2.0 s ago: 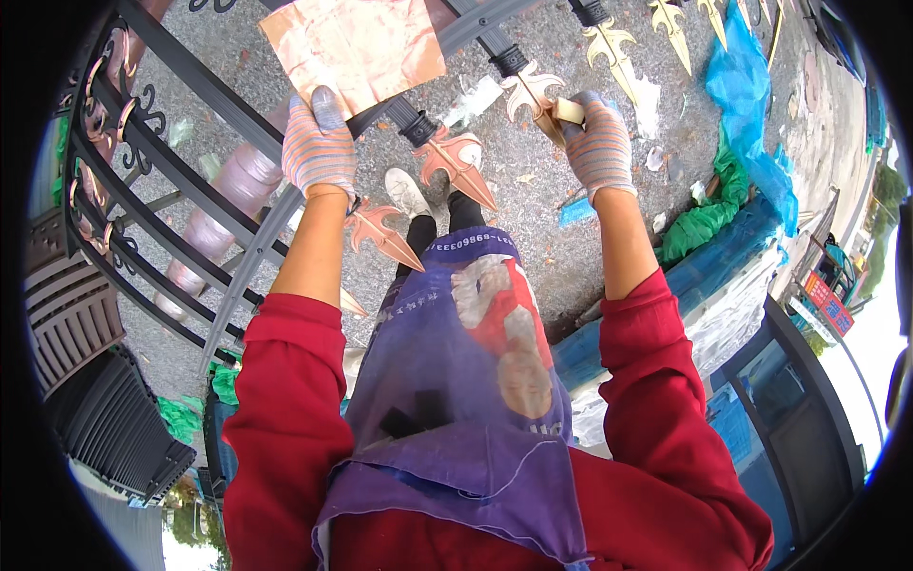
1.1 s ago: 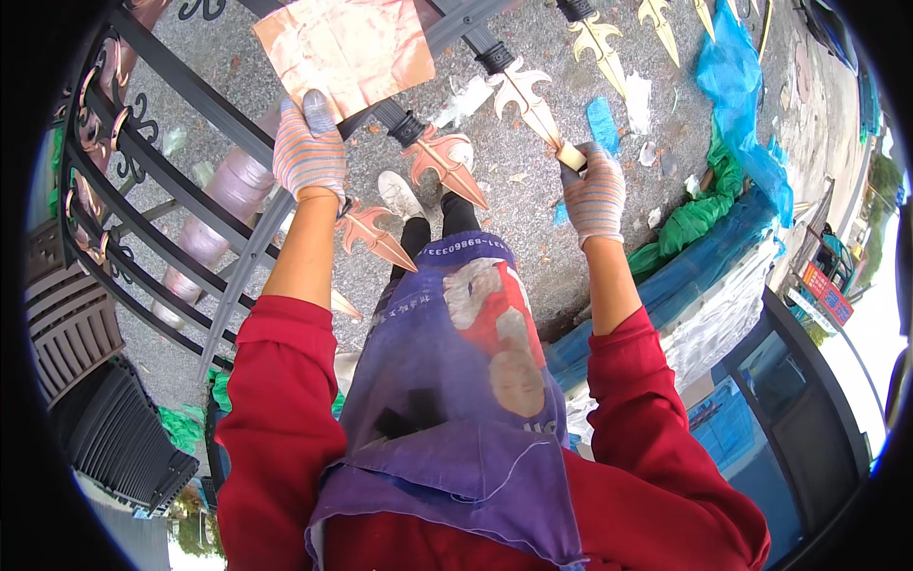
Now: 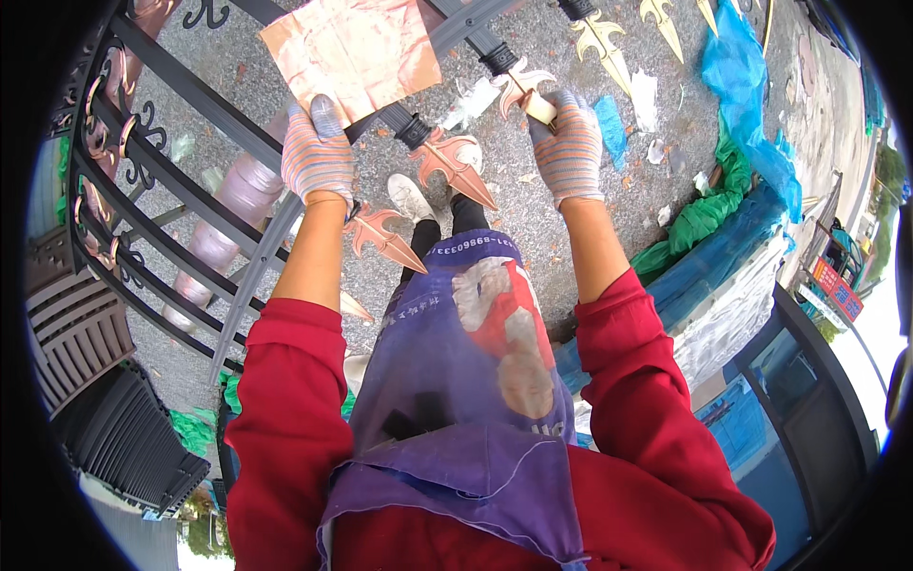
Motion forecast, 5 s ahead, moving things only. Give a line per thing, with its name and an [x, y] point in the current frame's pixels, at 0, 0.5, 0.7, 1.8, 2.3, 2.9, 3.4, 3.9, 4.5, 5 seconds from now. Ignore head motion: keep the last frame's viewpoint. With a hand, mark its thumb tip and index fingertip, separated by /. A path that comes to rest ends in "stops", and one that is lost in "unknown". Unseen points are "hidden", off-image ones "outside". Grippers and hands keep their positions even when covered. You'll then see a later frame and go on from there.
copper paint-covered cardboard square: [351, 54] [354, 58] [354, 57] [355, 51] [308, 58] [615, 61] [597, 64] [573, 46] outside outside
small wooden-handled paintbrush: [538, 107] [515, 131] [517, 110] [584, 77] [577, 159] [670, 88] [638, 62] [602, 55] [582, 63] [589, 71]
left hand: [327, 94]/[300, 114] [328, 94]/[304, 110] [329, 95]/[303, 110] [329, 93]/[307, 107] [283, 121]/[281, 114] [602, 110]/[589, 115] [581, 121]/[563, 118] [558, 109]/[546, 104] [379, 13]/[385, 18] [385, 10]/[384, 14]
right hand: [537, 121]/[548, 107] [507, 144]/[519, 125] [515, 125]/[528, 109] [566, 86]/[579, 78] [569, 163]/[576, 151] [659, 98]/[667, 76] [626, 76]/[632, 57] [596, 61]/[602, 50] [586, 71]/[590, 52] [584, 80]/[587, 61]

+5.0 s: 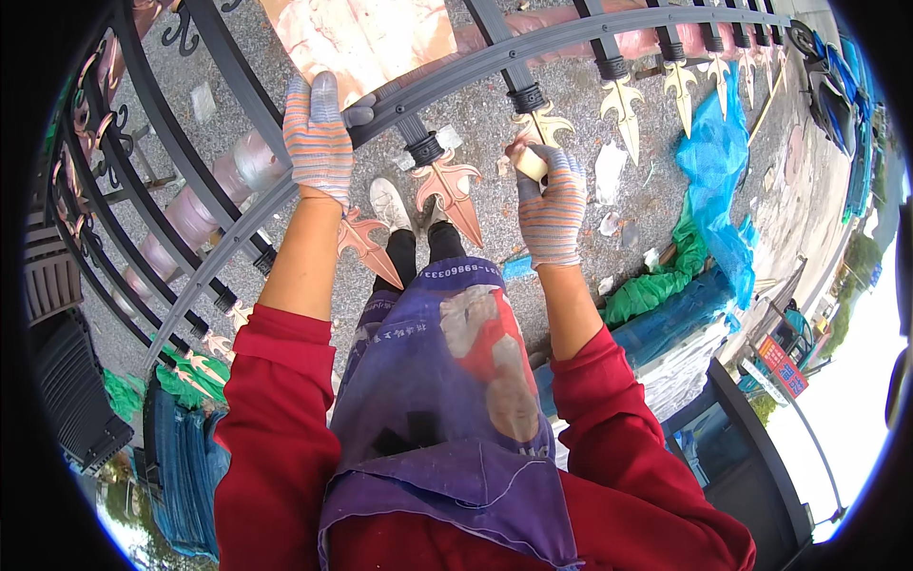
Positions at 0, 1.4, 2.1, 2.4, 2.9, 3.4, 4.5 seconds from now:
small wooden-handled paintbrush: [528, 161] [572, 109] [586, 136] [568, 129] [560, 143] [554, 190] [577, 147]
right hand: [520, 169]/[528, 151] [572, 125]/[570, 104] [576, 142]/[583, 128] [557, 141]/[572, 124] [550, 158]/[566, 148] [551, 192]/[558, 179] [568, 160]/[584, 156]

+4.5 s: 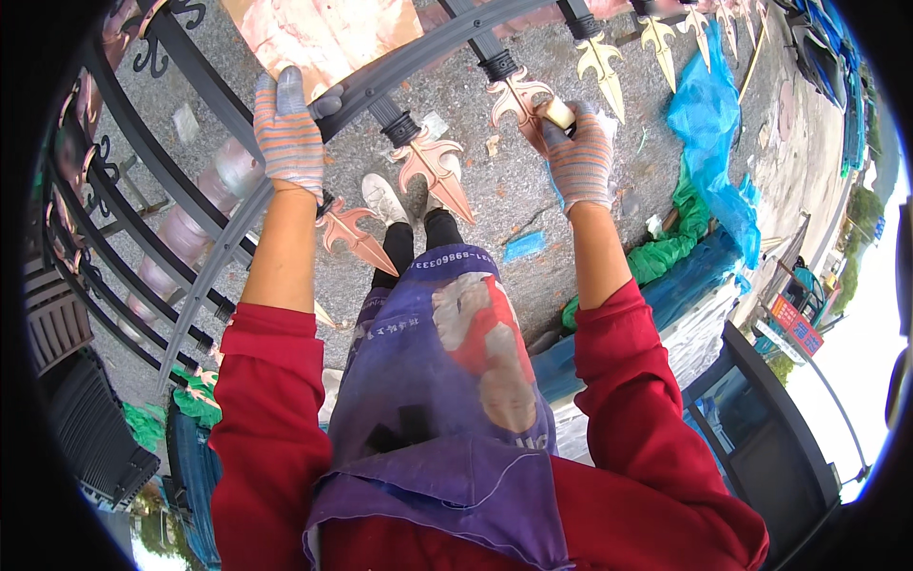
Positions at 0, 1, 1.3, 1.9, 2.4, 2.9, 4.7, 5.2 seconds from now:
copper paint-covered cardboard square: [322, 30] [327, 25] [326, 24] [506, 91] [505, 80] [335, 8] [361, 13] [353, 15]
small wooden-handled paintbrush: [556, 113] [559, 173] [569, 137] [539, 73] [514, 124] [560, 103] [548, 141] [552, 188]
left hand: [296, 69]/[298, 71] [300, 76]/[301, 81] [295, 95]/[310, 81] [476, 156]/[462, 140] [465, 136]/[450, 132] [312, 49]/[313, 52] [325, 38]/[321, 38] [326, 43]/[322, 47]
right hand: [548, 127]/[565, 122] [545, 169]/[557, 163] [553, 141]/[572, 129] [535, 87]/[543, 62] [515, 126]/[523, 102] [551, 108]/[559, 92] [542, 146]/[554, 130] [548, 191]/[557, 182]

